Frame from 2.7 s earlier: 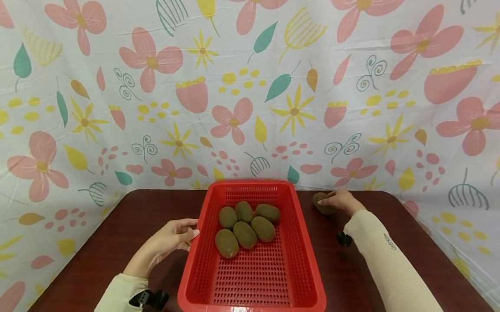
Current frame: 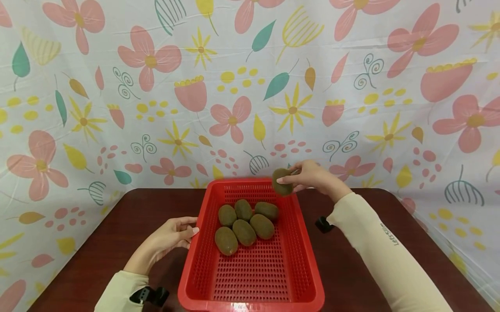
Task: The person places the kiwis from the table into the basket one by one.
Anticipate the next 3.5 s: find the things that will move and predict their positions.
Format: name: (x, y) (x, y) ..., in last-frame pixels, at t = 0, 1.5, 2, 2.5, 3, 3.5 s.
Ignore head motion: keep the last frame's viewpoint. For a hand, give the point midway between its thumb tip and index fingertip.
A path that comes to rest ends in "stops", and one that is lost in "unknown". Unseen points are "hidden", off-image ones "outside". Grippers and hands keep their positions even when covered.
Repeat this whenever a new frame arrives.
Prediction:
brown kiwi: (283, 181) (228, 228) (225, 249) (224, 265) (224, 276) hidden
right hand: (291, 176) (236, 224) (234, 247) (229, 260) (234, 271) unknown

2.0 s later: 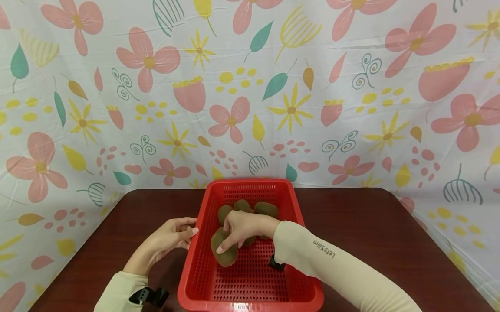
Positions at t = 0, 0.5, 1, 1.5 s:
brown kiwi: (224, 250) (224, 265) (224, 276) hidden
right hand: (233, 247) (229, 260) (233, 271) unknown

